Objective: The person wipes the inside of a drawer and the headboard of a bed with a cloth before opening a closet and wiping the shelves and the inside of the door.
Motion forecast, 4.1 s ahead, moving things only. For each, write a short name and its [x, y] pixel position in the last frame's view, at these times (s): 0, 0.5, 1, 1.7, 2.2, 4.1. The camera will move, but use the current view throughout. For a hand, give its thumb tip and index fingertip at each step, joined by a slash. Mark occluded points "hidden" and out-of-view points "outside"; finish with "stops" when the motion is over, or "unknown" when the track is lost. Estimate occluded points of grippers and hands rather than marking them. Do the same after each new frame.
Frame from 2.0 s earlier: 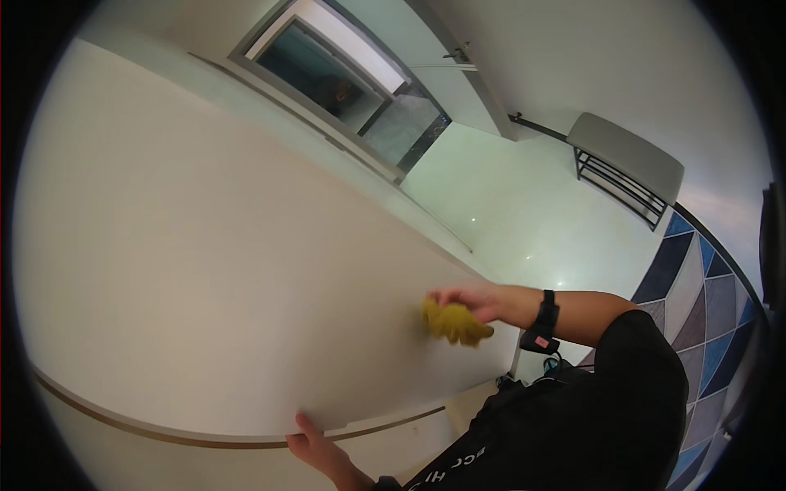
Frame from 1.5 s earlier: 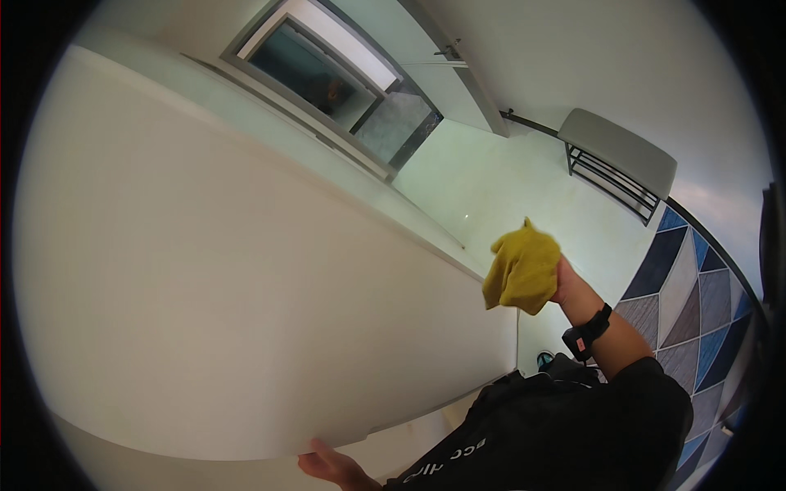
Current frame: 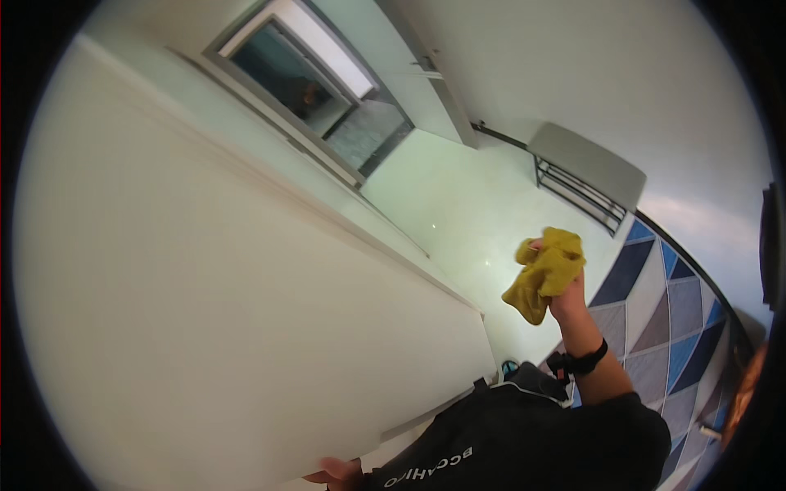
yellow cloth: [547, 273] [645, 249] [556, 190] [516, 140] [442, 69] [362, 117]
white closet door with gold stripe: [215, 319] [210, 285] [242, 347] [265, 413] [392, 383] [434, 433]
left hand: [326, 448]/[298, 415] [284, 432]/[272, 406] [248, 452]/[244, 450] [252, 456]/[252, 452] [261, 456]/[263, 463] outside
right hand: [547, 253]/[541, 239] [650, 218]/[649, 220] [553, 160]/[560, 162] [516, 119]/[517, 113] [430, 48]/[445, 50] [361, 114]/[346, 130]

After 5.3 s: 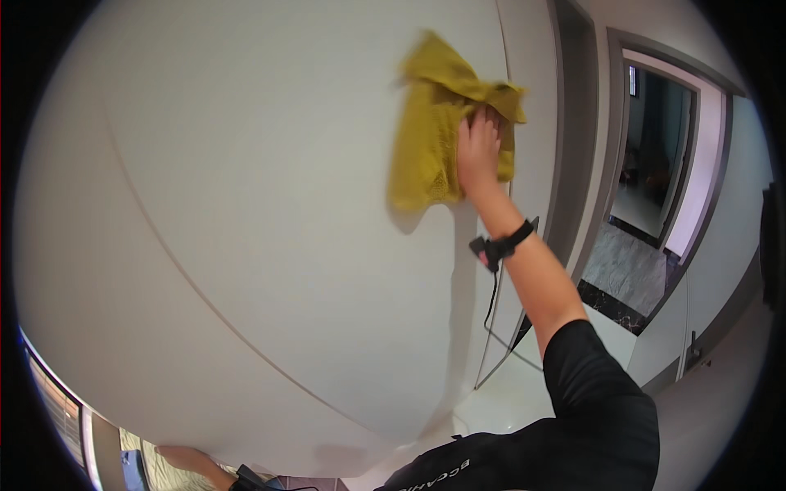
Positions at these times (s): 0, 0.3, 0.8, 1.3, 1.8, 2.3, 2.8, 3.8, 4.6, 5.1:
yellow cloth: [442, 129] [359, 273] [398, 200] [310, 202] [215, 260] [255, 88] [157, 181] [67, 193] [57, 308] [127, 385]
white closet door with gold stripe: [160, 362] [156, 367] [142, 353] [128, 339] [162, 341] [185, 338] [175, 319] [166, 317] [181, 353] [151, 430]
right hand: [429, 130]/[439, 119] [375, 250]/[364, 222] [410, 161]/[409, 135] [312, 158]/[308, 115] [208, 222]/[185, 178] [205, 69]/[198, 27] [125, 152]/[140, 118] unknown

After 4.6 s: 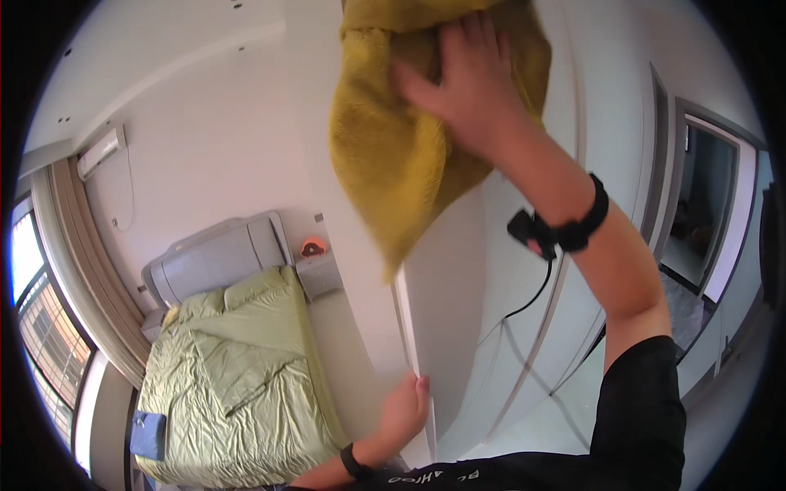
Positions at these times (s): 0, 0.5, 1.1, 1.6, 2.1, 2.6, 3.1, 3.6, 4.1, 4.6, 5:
yellow cloth: [411, 129] [440, 266] [475, 308] [466, 314] [446, 313] [449, 316] [452, 316] [478, 313] [490, 314] [462, 325] [457, 334]
white closet door with gold stripe: [430, 270] [439, 333] [482, 308] [470, 278] [445, 251] [447, 255] [450, 254] [472, 250] [484, 252] [497, 247] [493, 253]
left hand: [423, 375]/[422, 381] [273, 464]/[310, 462] [274, 461]/[279, 488] [278, 409]/[310, 437] [249, 397]/[275, 431] [262, 391]/[283, 424] [277, 417]/[292, 422] [269, 341]/[285, 383] [316, 300]/[317, 327] [325, 302]/[335, 326] [307, 291]/[316, 314]
right hand: [396, 68]/[433, 30] [415, 293]/[402, 259] [439, 342]/[431, 308] [433, 353]/[431, 309] [443, 339]/[437, 295] [454, 330]/[438, 299] [446, 340]/[436, 309] [478, 326]/[458, 307] [477, 322]/[463, 308] [420, 361]/[419, 320] [435, 359]/[418, 338]

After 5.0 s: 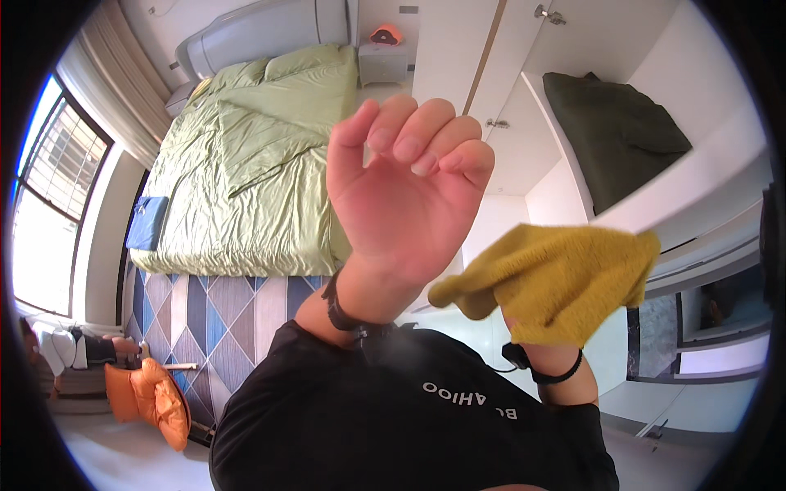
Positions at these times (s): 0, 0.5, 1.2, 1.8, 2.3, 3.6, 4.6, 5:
yellow cloth: [559, 277] [541, 340] [478, 388] [432, 397] [466, 393] [433, 376] [435, 344] [430, 356]
white closet door with gold stripe: [669, 227] [586, 263] [553, 333] [534, 344] [521, 311] [533, 378] [542, 355] [536, 362]
left hand: [371, 101]/[373, 153] [331, 28]/[326, 44] [347, 8]/[333, 9] [490, 15]/[487, 5] outside [538, 31]/[538, 31] [534, 99]/[533, 102] [551, 86]/[550, 86]
right hand: [513, 291]/[505, 239] [468, 293]/[469, 278] [481, 372]/[489, 373] [485, 364]/[492, 370] [479, 365]/[487, 379] [452, 366]/[459, 389] [457, 334]/[463, 342] [449, 343]/[454, 351]

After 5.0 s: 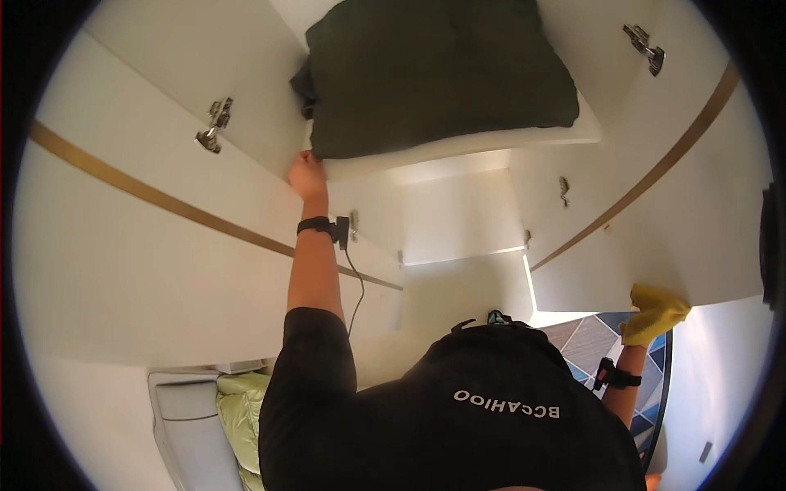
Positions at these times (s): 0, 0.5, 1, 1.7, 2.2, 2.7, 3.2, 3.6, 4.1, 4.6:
white closet door with gold stripe: [657, 215] [661, 223] [682, 214] [672, 225] [671, 218] [675, 211] [661, 225] [651, 228] [649, 225] [648, 221]
left hand: [312, 150]/[309, 151] [315, 146]/[313, 150] [312, 150]/[310, 151] [391, 290]/[387, 307] [395, 337]/[388, 336] [393, 325]/[381, 331] [398, 323]/[396, 318] [419, 269]/[420, 274] [392, 175]/[434, 178] [377, 162]/[401, 179]
right hand: [643, 297]/[645, 291] [646, 303]/[645, 297] [640, 296]/[638, 293] [657, 294]/[664, 285] [673, 289]/[681, 281] [671, 283]/[676, 279] [671, 286]/[673, 282] [660, 294]/[668, 283] [669, 291]/[680, 286] [671, 288]/[682, 283]

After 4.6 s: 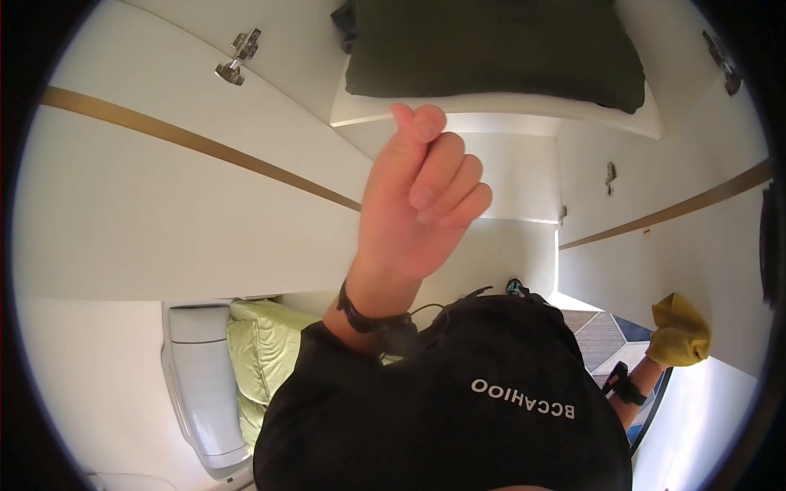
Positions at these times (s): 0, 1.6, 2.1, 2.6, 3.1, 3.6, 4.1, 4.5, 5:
yellow cloth: [678, 330] [679, 334] [670, 333] [660, 334] [663, 337] [641, 422] outside [671, 414] hidden
white closet door with gold stripe: [688, 239] [700, 242] [706, 244] [731, 237] [760, 235] hidden hidden hidden hidden
left hand: [399, 105]/[420, 128] outside unknown
right hand: [691, 320]/[701, 318] [693, 329]/[700, 322] [676, 319]/[672, 311] [673, 318]/[673, 304] [690, 324]/[674, 315] [657, 418]/[672, 420] outside [691, 394]/[708, 403] unknown

